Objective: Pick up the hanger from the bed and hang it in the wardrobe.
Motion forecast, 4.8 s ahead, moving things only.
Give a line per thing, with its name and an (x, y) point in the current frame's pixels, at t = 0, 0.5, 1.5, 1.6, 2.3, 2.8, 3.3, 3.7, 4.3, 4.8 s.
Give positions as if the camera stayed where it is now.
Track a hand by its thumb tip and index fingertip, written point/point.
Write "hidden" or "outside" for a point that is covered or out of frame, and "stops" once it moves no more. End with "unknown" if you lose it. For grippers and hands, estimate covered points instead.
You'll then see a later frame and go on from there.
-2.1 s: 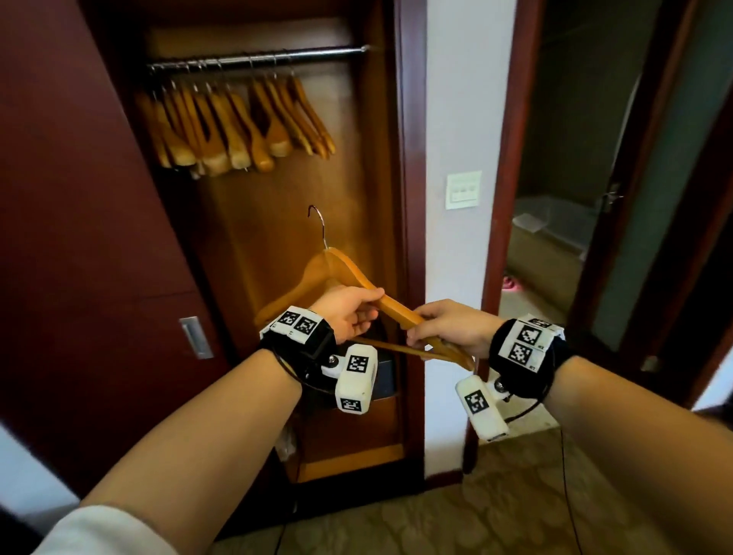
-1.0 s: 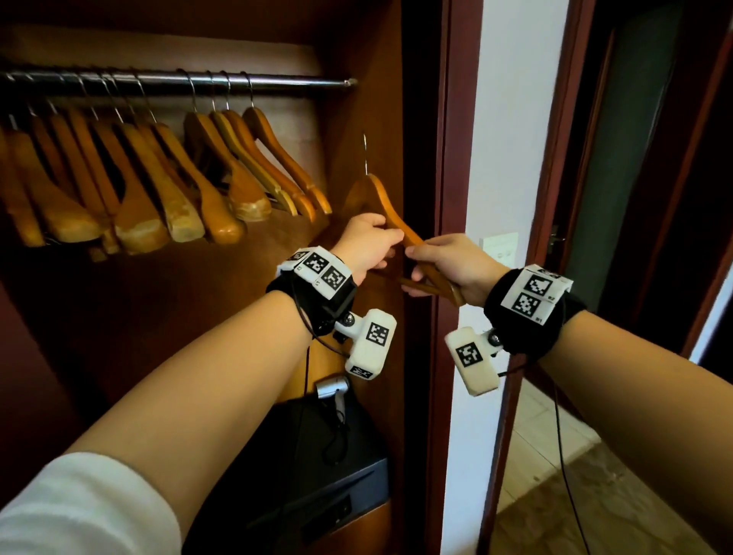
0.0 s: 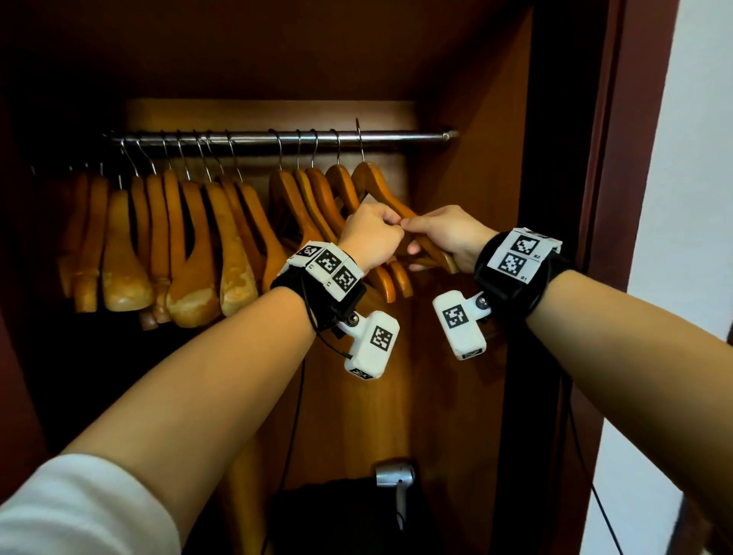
wooden hanger with metal hook: (386, 195) (374, 198) (356, 203) (362, 203) (366, 196) (362, 196) (326, 199) (304, 199) (242, 201) (258, 202)
bunch of wooden hangers: (218, 235) (218, 235) (215, 228) (221, 226) (242, 226) (235, 225) (213, 225) (198, 227) (163, 224) (169, 231)
left hand: (403, 228)/(408, 228) (400, 235)/(403, 224) (276, 299)/(256, 251) (289, 309)/(272, 255) (303, 313)/(312, 244) (297, 306)/(307, 247) (258, 308)/(272, 256) (235, 311)/(249, 259) (157, 318)/(174, 268) (195, 325)/(195, 259)
right hand: (400, 221)/(399, 235) (396, 242)/(394, 240) (327, 279)/(357, 235) (349, 273)/(370, 233) (328, 265)/(371, 233) (323, 272)/(367, 240) (274, 277)/(322, 257) (245, 278)/(298, 259) (174, 281)/(236, 264) (215, 261)/(261, 232)

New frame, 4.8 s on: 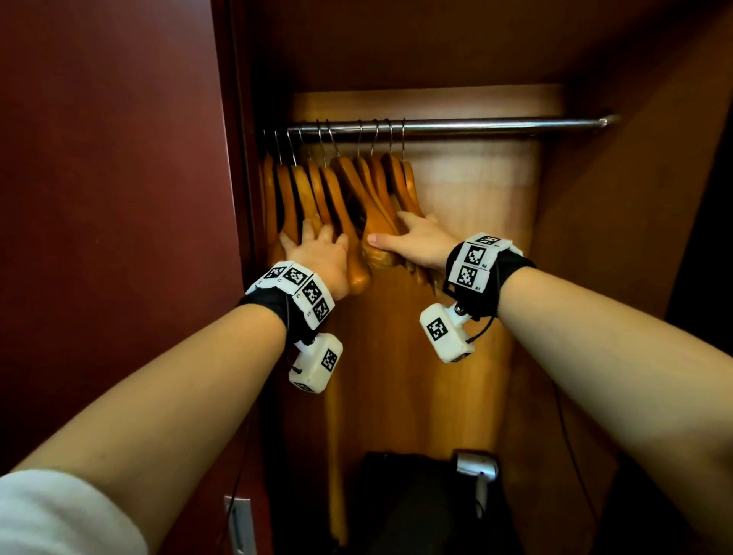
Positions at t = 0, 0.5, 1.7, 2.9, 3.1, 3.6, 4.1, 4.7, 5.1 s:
wooden hanger with metal hook: (410, 185) (418, 213) stops
bunch of wooden hangers: (338, 206) (352, 216) stops
left hand: (342, 287)/(346, 232) (372, 328)/(370, 284) unknown
right hand: (369, 235)/(401, 213) (408, 292)/(426, 253) unknown

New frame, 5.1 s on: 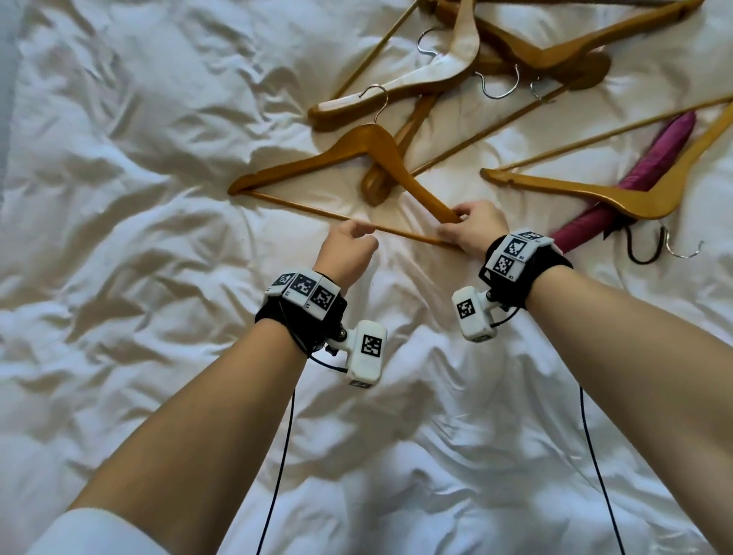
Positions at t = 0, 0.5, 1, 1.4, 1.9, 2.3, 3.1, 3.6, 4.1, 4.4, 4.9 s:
slim orange-brown wooden hanger: (366, 155) (387, 188) (392, 277) outside hidden hidden hidden hidden hidden hidden hidden
left hand: (371, 243)/(376, 228) (385, 278)/(389, 266) (400, 387)/(400, 354) outside unknown
right hand: (437, 226)/(445, 215) (436, 276)/(454, 267) (483, 410)/(517, 403) outside unknown

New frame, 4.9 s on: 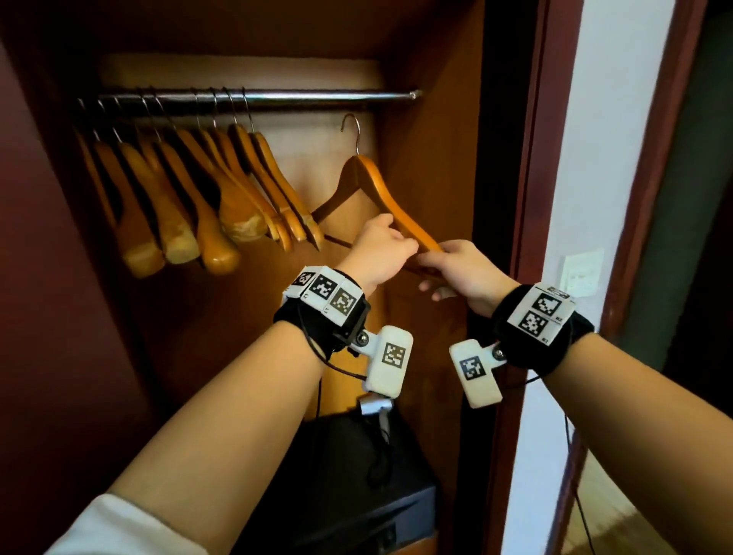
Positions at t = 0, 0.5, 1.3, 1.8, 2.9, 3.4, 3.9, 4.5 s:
slim orange-brown wooden hanger: (376, 195) (330, 147) (323, 159) (317, 164) (327, 185) hidden hidden hidden
left hand: (418, 244)/(403, 222) (333, 189)/(332, 177) (343, 200)/(335, 179) (341, 217)/(334, 188) (557, 367)/(554, 339) unknown
right hand: (415, 258)/(414, 263) (363, 197)/(365, 203) (336, 199)/(339, 206) (338, 205)/(332, 211) (581, 364)/(577, 353) unknown

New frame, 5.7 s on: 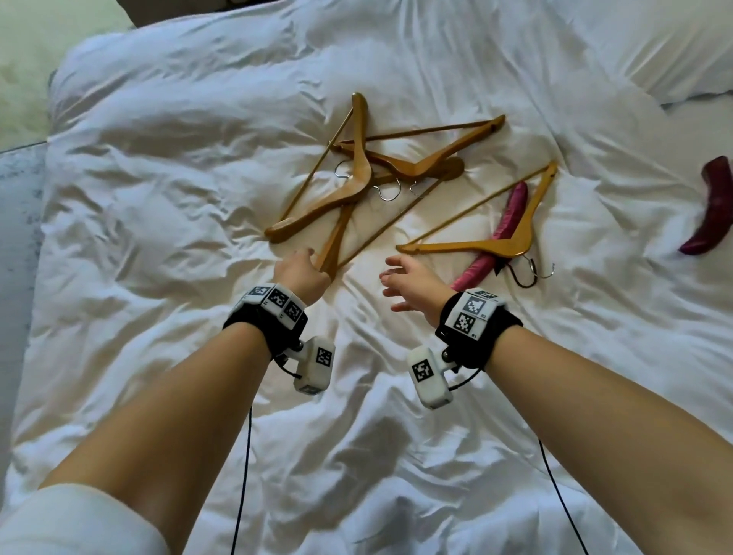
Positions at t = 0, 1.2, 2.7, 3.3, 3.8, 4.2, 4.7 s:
wide-shouldered wooden hanger: (349, 181) (346, 183) (363, 311) (334, 315) (177, 481) hidden hidden
left hand: (326, 273)/(311, 249) (292, 261)/(286, 241) (364, 416)/(351, 409) (312, 429)/(311, 407) outside unknown
right hand: (382, 276)/(385, 262) (354, 299)/(360, 279) (343, 381)/(346, 389) (371, 426)/(385, 422) outside unknown

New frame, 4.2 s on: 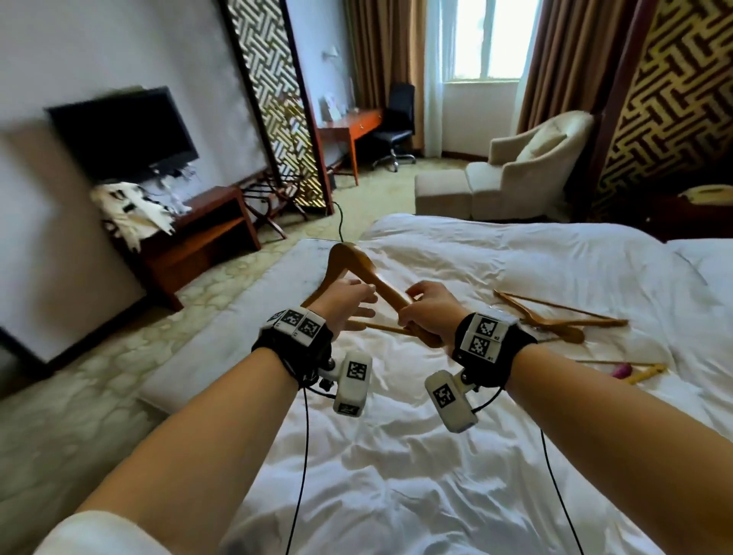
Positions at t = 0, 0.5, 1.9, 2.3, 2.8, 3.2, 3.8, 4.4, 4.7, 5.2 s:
wide-shouldered wooden hanger: (357, 269) (94, 327) hidden hidden hidden hidden hidden hidden hidden hidden
left hand: (375, 285)/(375, 289) (135, 336)/(150, 338) unknown
right hand: (394, 321)/(400, 300) (187, 374)/(187, 346) unknown

